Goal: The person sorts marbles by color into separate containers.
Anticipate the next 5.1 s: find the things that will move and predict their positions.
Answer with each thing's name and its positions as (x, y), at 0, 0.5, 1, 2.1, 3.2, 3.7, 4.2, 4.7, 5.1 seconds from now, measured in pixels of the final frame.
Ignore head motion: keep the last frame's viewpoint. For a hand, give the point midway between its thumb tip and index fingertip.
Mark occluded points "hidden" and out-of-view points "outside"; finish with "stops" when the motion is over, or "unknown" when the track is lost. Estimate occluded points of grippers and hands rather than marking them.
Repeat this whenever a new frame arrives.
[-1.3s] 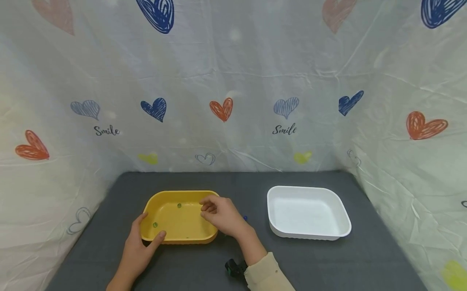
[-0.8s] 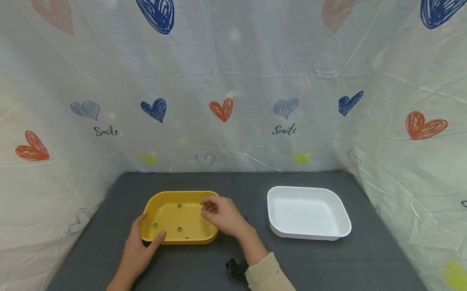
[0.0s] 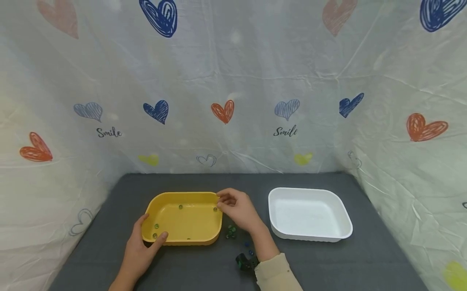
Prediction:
green glass marble: (230, 227) (230, 227) hidden (229, 225) (228, 218) (229, 207) (219, 207) (204, 214) (201, 216)
right hand: (214, 200) (223, 201) (224, 216) (223, 220) (224, 213) (226, 203) (215, 203) (200, 212) (198, 213)

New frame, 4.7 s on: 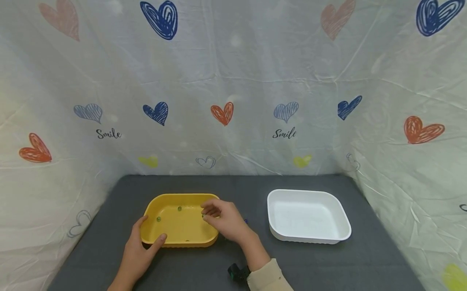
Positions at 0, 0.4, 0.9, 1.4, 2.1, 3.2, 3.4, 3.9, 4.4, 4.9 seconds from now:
green glass marble: (203, 215) (200, 216) (193, 239) stops
green glass marble: (226, 239) (226, 239) (226, 239) (226, 239) (226, 239) (224, 240) (223, 240) (222, 239) (222, 231) (219, 219)
right hand: (200, 213) (197, 215) (197, 216) (198, 217) (218, 218) (221, 238) (220, 239) (220, 239) (222, 229) (219, 217)

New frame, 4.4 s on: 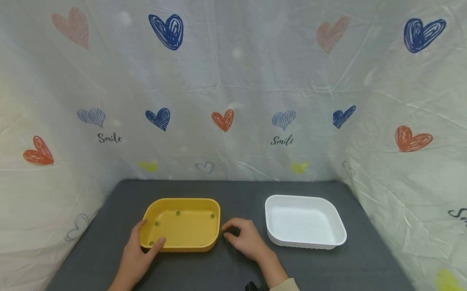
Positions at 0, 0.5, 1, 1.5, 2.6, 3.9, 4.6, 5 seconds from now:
green glass marble: (223, 234) (220, 221) (202, 223) (198, 223) (163, 238) (163, 238) hidden hidden
right hand: (220, 233) (218, 221) (198, 226) (196, 226) (197, 226) (198, 229) (218, 220) (224, 224)

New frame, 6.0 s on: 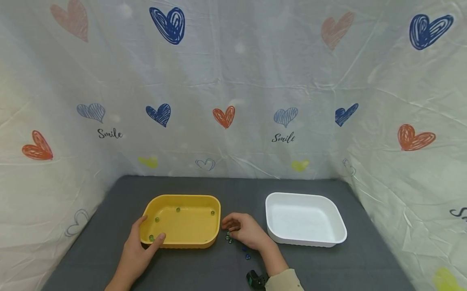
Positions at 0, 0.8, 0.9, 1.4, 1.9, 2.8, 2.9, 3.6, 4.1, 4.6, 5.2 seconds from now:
green glass marble: (228, 233) (227, 233) (227, 233) (226, 231) (225, 222) (204, 224) (202, 225) (202, 227) (185, 231) (164, 236) (164, 236)
right hand: (223, 230) (223, 232) (223, 231) (222, 230) (223, 220) (201, 222) (200, 223) stops

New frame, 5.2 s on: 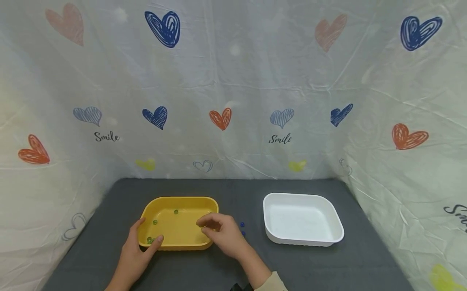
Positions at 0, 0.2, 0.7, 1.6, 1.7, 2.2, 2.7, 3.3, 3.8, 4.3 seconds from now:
green glass marble: (224, 240) (224, 240) (224, 240) (224, 240) (224, 240) (221, 239) (220, 239) (220, 239) (220, 232) (221, 227)
right hand: (198, 227) (202, 223) (217, 214) (218, 233) (218, 235) (218, 239) (218, 241) (216, 239) (217, 235) (218, 227)

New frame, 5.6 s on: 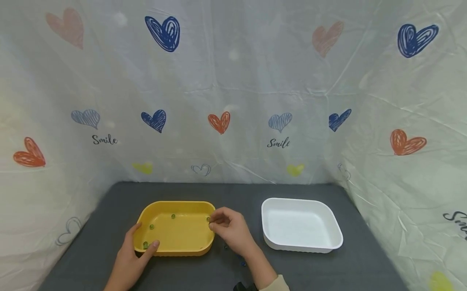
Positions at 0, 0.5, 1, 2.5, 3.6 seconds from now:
green glass marble: (209, 221) (202, 228) (200, 228) (162, 245) (162, 245)
right hand: (208, 222) (199, 228) stops

